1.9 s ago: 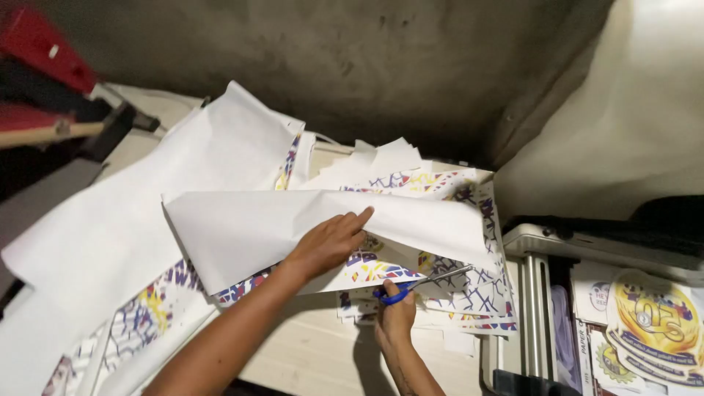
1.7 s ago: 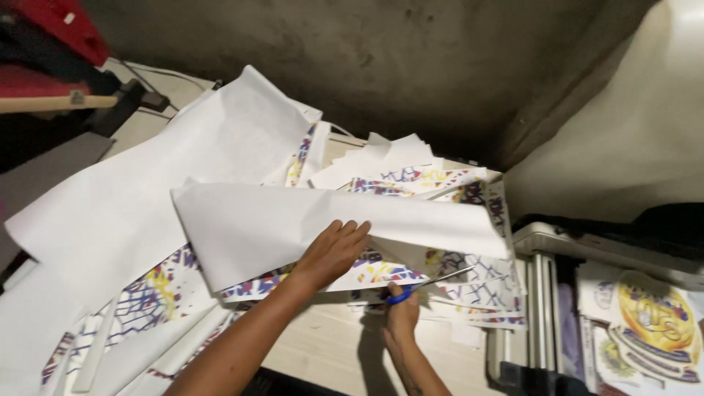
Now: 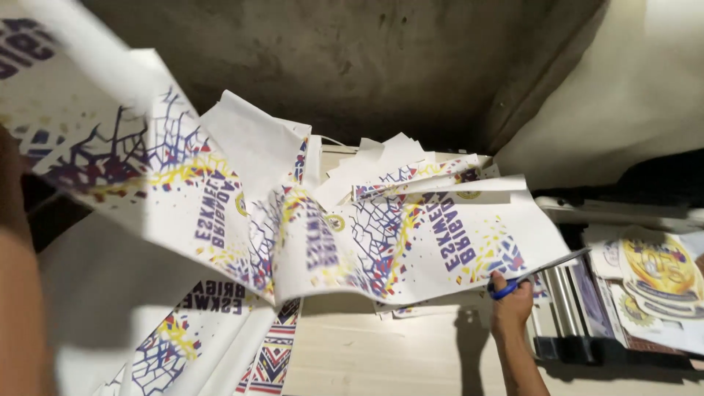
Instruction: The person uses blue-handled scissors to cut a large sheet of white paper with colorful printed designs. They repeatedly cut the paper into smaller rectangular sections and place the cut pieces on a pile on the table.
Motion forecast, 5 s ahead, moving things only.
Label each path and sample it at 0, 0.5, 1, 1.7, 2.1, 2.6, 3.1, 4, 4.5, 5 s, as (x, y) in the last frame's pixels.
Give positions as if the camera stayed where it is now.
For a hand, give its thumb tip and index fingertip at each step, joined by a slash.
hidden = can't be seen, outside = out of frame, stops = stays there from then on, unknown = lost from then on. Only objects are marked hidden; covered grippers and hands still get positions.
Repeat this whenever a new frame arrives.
blue-handled scissors: (521, 278) (525, 284) (506, 259) (430, 195) (460, 147) (417, 270) (386, 324) (380, 314) (381, 319) (376, 299)
white paper strip with colorful printed designs: (280, 236) (284, 256) (316, 248) (324, 247) (316, 238) (315, 233) (315, 238) (311, 238) stops
right hand: (494, 272)/(503, 266) (500, 277)/(509, 279) (484, 259)/(495, 263) (438, 207)/(440, 196) (473, 147)/(472, 146) (427, 261)/(421, 267) (382, 326)/(383, 343) (377, 313)/(376, 327) (378, 323)/(379, 332) (372, 298)/(374, 313)

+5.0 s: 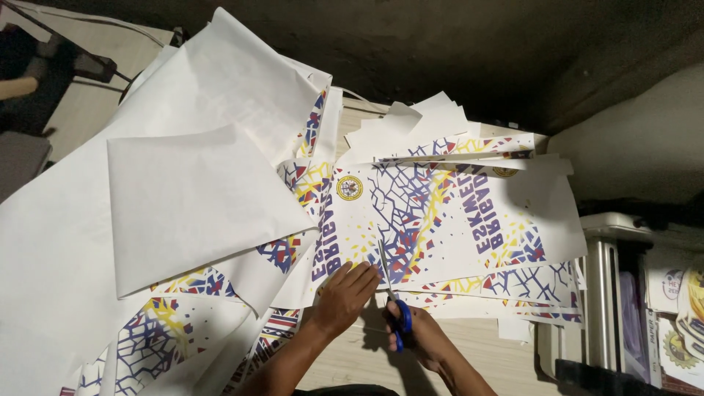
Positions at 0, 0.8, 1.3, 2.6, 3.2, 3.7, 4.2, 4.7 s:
blue-handled scissors: (395, 303) (391, 287) (387, 271) (382, 241) (380, 227) (380, 229) (376, 234) (458, 200)
white paper strip with colorful printed designs: (324, 225) (321, 228) (323, 233) (314, 234) (311, 235) (266, 232) (264, 234) (308, 224)
left hand: (366, 288)/(377, 275) (366, 293)/(376, 277) (364, 299)/(374, 284) (367, 306)/(377, 290) (368, 310)/(378, 294) (367, 311)/(377, 294) (366, 313)/(375, 296) (350, 312)/(347, 279)
right hand: (391, 303)/(389, 317) (385, 292)/(390, 303) (383, 270)/(379, 284) (375, 243)/(377, 256) (370, 229)/(368, 242) (370, 235)/(367, 243) (365, 241)/(367, 248) (436, 223)/(441, 219)

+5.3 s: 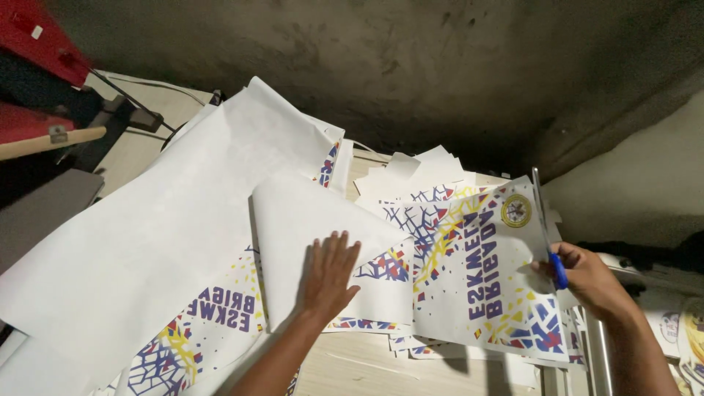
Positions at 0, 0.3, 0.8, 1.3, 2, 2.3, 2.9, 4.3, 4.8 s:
blue-handled scissors: (550, 249) (566, 246) (561, 241) (493, 278) (380, 351) (379, 349) (380, 353) (384, 338) (382, 338)
white paper strip with colorful printed designs: (405, 270) (409, 265) (285, 237) (278, 242) (284, 246) (284, 247) (285, 247) (284, 256) (284, 259)
left hand: (351, 283)/(355, 237) (307, 247)/(311, 236) (133, 271)/(120, 264) (261, 292)/(264, 287) (366, 300)/(366, 297) (367, 302)/(368, 299) (367, 302)/(368, 300) (364, 313)/(362, 317) (365, 317)/(363, 320)
right hand: (539, 267)/(541, 265) (556, 269)/(557, 265) (558, 262)/(560, 255) (484, 294)/(489, 291) (377, 353)/(371, 365) (373, 351)/(368, 363) (375, 359)/(370, 369) (379, 341)/(374, 355) (377, 339)/(373, 353)

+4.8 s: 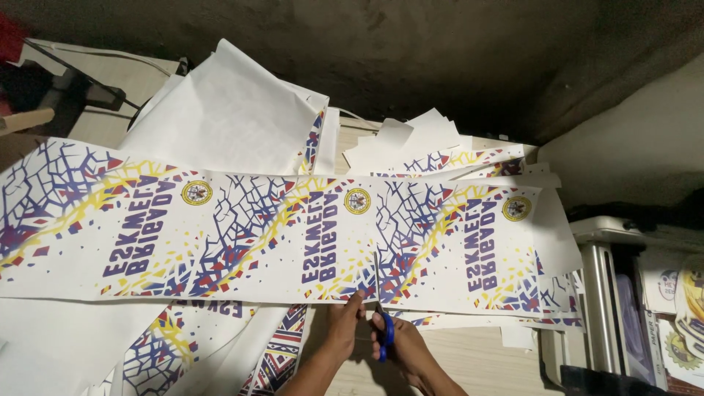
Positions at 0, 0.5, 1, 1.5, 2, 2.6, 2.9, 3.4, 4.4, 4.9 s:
blue-handled scissors: (381, 312) (384, 302) (385, 284) (386, 269) (387, 262) (386, 248) (386, 248) (445, 232) (404, 348) (396, 343)
white paper strip with colorful printed designs: (275, 239) (278, 241) (277, 244) (276, 247) (255, 247) (195, 243) (196, 243) (234, 244) (363, 237) (361, 240)
left hand: (362, 292)/(361, 295) (364, 299)/(363, 301) (366, 302)/(364, 302) (366, 304)/(363, 307) (367, 305)/(364, 306) (367, 307)/(365, 309) (367, 309)/(363, 306) (329, 303)/(340, 292) (370, 287)/(367, 277) (368, 288)/(365, 278)
right hand: (376, 314)/(372, 327) (377, 302)/(373, 315) (380, 280)/(375, 296) (380, 267)/(380, 287) (377, 259)/(375, 275) (376, 246)/(371, 255) (375, 244)/(372, 251) (428, 243)/(432, 244) (401, 352)/(400, 366) (392, 344)/(388, 358)

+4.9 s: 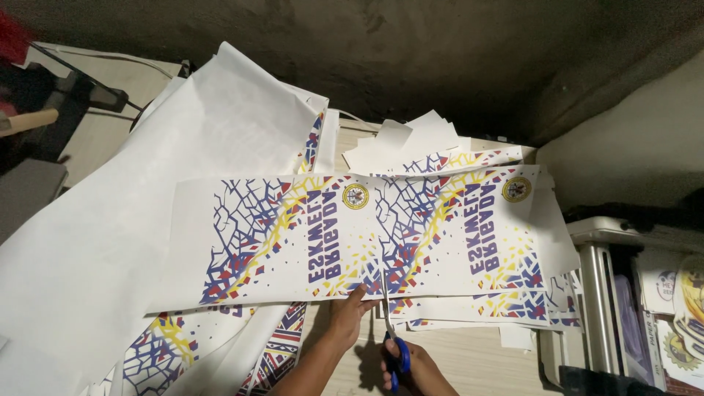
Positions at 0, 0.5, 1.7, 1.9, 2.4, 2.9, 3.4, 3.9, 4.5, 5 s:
blue-handled scissors: (393, 339) (393, 336) (388, 304) (388, 296) (387, 288) (388, 273) (392, 261) (392, 252) (409, 247) (567, 239)
white paper strip with colorful printed designs: (359, 238) (358, 240) (357, 251) (359, 254) (360, 257) (360, 262) (288, 267) (283, 263) (304, 259) (443, 256)
left hand: (365, 286)/(363, 276) (363, 292)/(363, 291) (363, 302)/(364, 301) (364, 305)/(364, 304) (366, 307)/(366, 306) (367, 315)/(365, 312) (368, 321)/(365, 312) (366, 323)/(361, 311) (346, 314)/(346, 297) (343, 308)/(343, 298)
right hand: (388, 340)/(385, 354) (387, 339)/(387, 351) (383, 306)/(383, 318) (382, 297)/(380, 308) (381, 287)/(380, 302) (382, 272)/(379, 290) (383, 259)/(376, 270) (381, 252)/(378, 264) (394, 258)/(399, 256) (553, 258)/(557, 257)

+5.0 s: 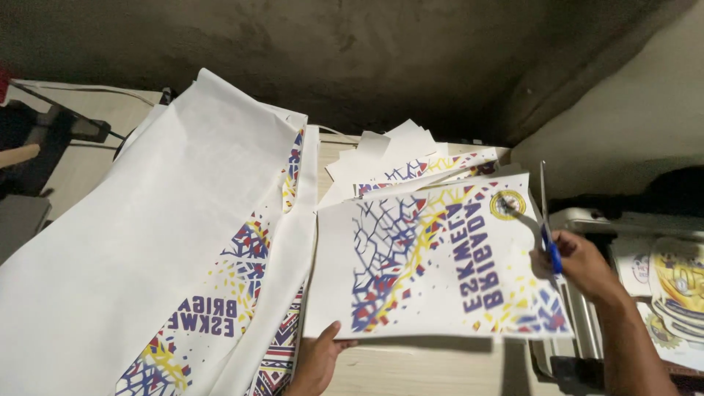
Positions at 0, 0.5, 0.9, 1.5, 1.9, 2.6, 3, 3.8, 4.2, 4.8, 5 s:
blue-handled scissors: (548, 234) (485, 267) (409, 237) (377, 222) (389, 221) outside outside outside outside (390, 380) (387, 366)
white paper strip with colorful printed designs: (431, 262) (430, 266) (434, 271) (431, 273) (439, 263) (443, 266) (444, 274) (430, 278) (434, 286) stops
left hand: (336, 323)/(336, 313) (367, 334)/(368, 332) (369, 335)/(370, 329) (356, 328)/(357, 326) (361, 316)/(358, 313) (378, 330)/(374, 326) (372, 345)/(372, 337) (363, 346)/(364, 335) (367, 350)/(362, 344) (369, 355)/(364, 353) (368, 358)/(364, 354)
right hand: (536, 254)/(540, 253) (474, 282)/(488, 273) (406, 260)/(424, 236) (377, 246)/(390, 218) (388, 248)/(403, 220) outside outside outside outside (384, 382)/outside (383, 366)/(379, 381)

